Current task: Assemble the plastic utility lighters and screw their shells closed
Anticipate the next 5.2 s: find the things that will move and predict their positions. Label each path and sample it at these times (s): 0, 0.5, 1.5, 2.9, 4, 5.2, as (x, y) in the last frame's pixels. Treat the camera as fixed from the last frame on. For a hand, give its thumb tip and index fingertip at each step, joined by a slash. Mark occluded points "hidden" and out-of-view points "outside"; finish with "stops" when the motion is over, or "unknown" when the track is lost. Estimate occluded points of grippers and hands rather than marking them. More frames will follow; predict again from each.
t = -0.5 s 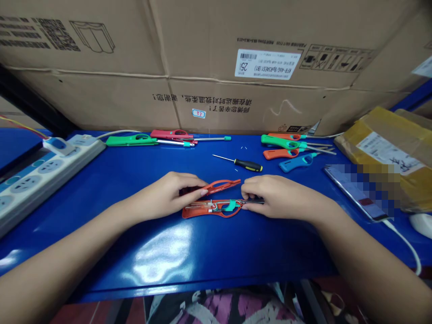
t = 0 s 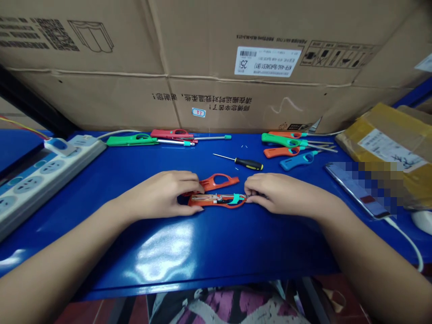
orange lighter shell half: (216, 202) (216, 188) (211, 197) (222, 220) (222, 220) (222, 214)
teal plastic trigger: (236, 199) (232, 205) (238, 184) (236, 189) (232, 195) (246, 177)
clear lighter fuel tank: (203, 198) (204, 194) (205, 187) (200, 183) (201, 187) (206, 185)
left hand: (201, 208)/(203, 198) (200, 183)/(203, 183) (206, 206)/(207, 210) (202, 186)/(201, 184) (207, 192)/(209, 185) (213, 226)/(210, 207)
right hand: (247, 199)/(252, 202) (249, 192)/(250, 195) (244, 191)/(239, 187) (239, 196)/(238, 192) (253, 184)/(253, 184) (250, 179)/(247, 178)

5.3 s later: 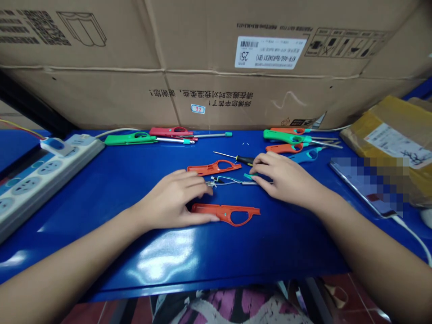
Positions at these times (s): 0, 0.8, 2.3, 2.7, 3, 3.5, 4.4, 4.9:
orange lighter shell half: (213, 168) (213, 168) (212, 169) (205, 174) (223, 201) (225, 214) (225, 214) (232, 211)
orange lighter shell half: (224, 214) (224, 213) (224, 213) (225, 214) (231, 187) (225, 186) (217, 176) (217, 175)
clear lighter fuel tank: (208, 184) (218, 194) (233, 184) (228, 183) (228, 183) (228, 183) (234, 186) (241, 181)
metal nozzle tube with teal tip and wires: (254, 184) (254, 184) (304, 183) (301, 185) stops
left hand: (215, 215)/(210, 198) (213, 198)/(222, 191) (207, 190)/(206, 174) (195, 184)/(193, 173) (189, 210)/(198, 194) (209, 204)/(214, 181) (201, 189)/(217, 167) (213, 221)/(216, 208)
right hand: (254, 175)/(250, 175) (235, 200)/(229, 188) (244, 180)/(240, 176) (238, 234)/(239, 210) (240, 201)/(243, 190) (234, 196)/(234, 183) (240, 189)/(240, 188) (250, 182)/(248, 179)

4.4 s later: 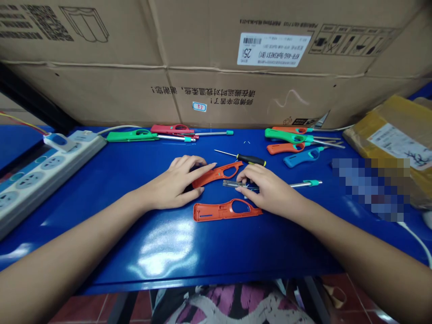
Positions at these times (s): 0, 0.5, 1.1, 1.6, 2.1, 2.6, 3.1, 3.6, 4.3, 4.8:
orange lighter shell half: (225, 212) (231, 209) (225, 211) (230, 209) (232, 207) stops
clear lighter fuel tank: (234, 184) (241, 180) (224, 204) (222, 211) (224, 210) (226, 210) (227, 207) stops
metal nozzle tube with teal tip and wires: (297, 184) (297, 184) (297, 184) (301, 189) (299, 190) (305, 192) (311, 194) (311, 194) (304, 192) (302, 191)
left hand: (201, 187)/(217, 165) (212, 218)/(215, 206) (223, 209)/(224, 202) (221, 216)/(223, 211) (220, 211)/(225, 208) (221, 211)/(229, 208) (222, 212)/(228, 208) (217, 210)/(229, 207) (214, 214)/(229, 205) (213, 213)/(229, 206)
right hand: (240, 187)/(240, 186) (250, 180)/(248, 178) (232, 209)/(231, 204) (240, 196)/(241, 198) (238, 195)/(238, 193) (246, 199)/(245, 201) (244, 197)/(243, 202) (239, 196)/(244, 189) (237, 196)/(237, 188) (236, 196)/(241, 196)

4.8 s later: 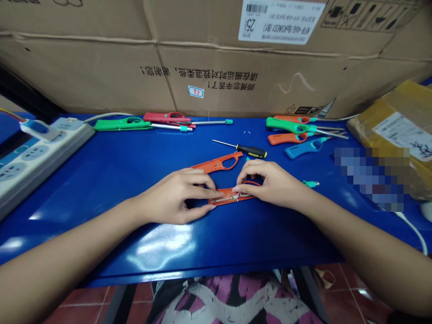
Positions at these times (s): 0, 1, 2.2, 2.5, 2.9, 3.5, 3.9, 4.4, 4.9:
orange lighter shell half: (230, 196) (231, 198) (227, 193) (227, 191) (226, 191) (222, 192) (215, 188) (211, 181) (210, 183)
clear lighter fuel tank: (223, 198) (224, 198) (221, 194) (222, 193) (220, 194) (212, 195) (202, 192) (197, 186) (196, 185)
metal nozzle tube with teal tip and wires: (306, 184) (298, 187) (301, 188) (305, 187) (310, 185) (268, 193) (267, 184) (249, 177) (245, 181)
left hand: (211, 206)/(228, 199) (215, 207)/(228, 198) (214, 197)/(227, 182) (210, 196)/(222, 194) (210, 195)/(218, 195) (202, 195)/(209, 196) (192, 192)/(199, 194) (187, 188)/(193, 190) (188, 187)/(195, 188)
right hand: (235, 188)/(240, 188) (228, 202)/(227, 198) (235, 186)/(225, 189) (241, 183)/(240, 185) (237, 188)/(235, 186) (250, 180)/(250, 181) (262, 187)/(259, 189) (256, 177)/(243, 178) (255, 181)/(245, 186)

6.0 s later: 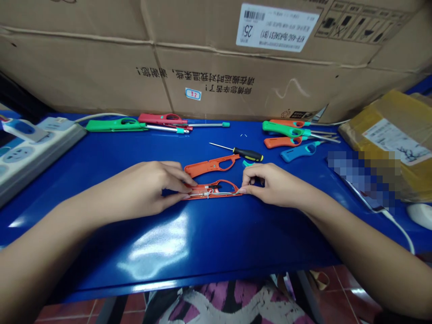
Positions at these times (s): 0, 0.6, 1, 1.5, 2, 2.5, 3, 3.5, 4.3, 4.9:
orange lighter shell half: (209, 191) (215, 192) (215, 193) (223, 198) (223, 198) (223, 198) (223, 198) (223, 198) (218, 195) (215, 193)
teal plastic trigger: (247, 164) (249, 163) (242, 175) (229, 193) (219, 185) (218, 193) (227, 183) (226, 188) (228, 191) (233, 186)
clear lighter fuel tank: (196, 194) (201, 197) (206, 197) hidden hidden hidden hidden hidden hidden hidden
left hand: (189, 194)/(205, 197) (195, 200)/(208, 199) (210, 190)/(218, 171) (222, 204)/(233, 178) (221, 190)/(222, 184) (226, 187)/(218, 202) (224, 191)/(226, 191) (226, 199)/(234, 192) (224, 189)/(226, 188) (215, 197)/(216, 188)
right hand: (238, 189)/(246, 193) (250, 168)/(250, 164) (240, 174)/(239, 171) (226, 189)/(224, 187) (228, 188)/(225, 178) (228, 192)/(221, 187) (228, 193)/(224, 181) (231, 197)/(225, 189) (232, 195)/(216, 179) (238, 190)/(230, 189)

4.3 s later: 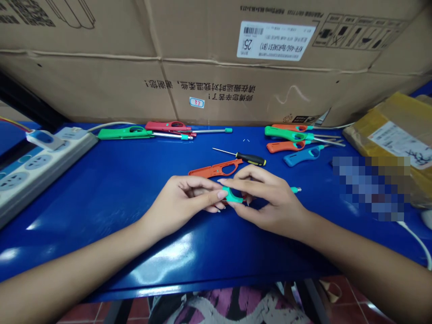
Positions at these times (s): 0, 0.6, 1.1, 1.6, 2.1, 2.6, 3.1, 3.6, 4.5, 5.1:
metal nozzle tube with teal tip and wires: (293, 190) (293, 190) (293, 190) (295, 189) (296, 188) (295, 189) (288, 186) (292, 189) (274, 193) (262, 195)
left hand: (228, 194)/(230, 193) (219, 201)/(220, 193) (210, 204)/(216, 198) (210, 205)/(218, 199) (211, 205)/(217, 199) (211, 206)/(217, 202) stops
right hand: (236, 200)/(219, 184) (242, 195)/(234, 194) (242, 194)/(237, 196) (239, 195)/(241, 195) (240, 197)/(242, 201) (239, 197)/(241, 201) (238, 195)/(241, 200) (237, 198)/(240, 203) (241, 198)/(243, 204) (243, 198)/(245, 203)

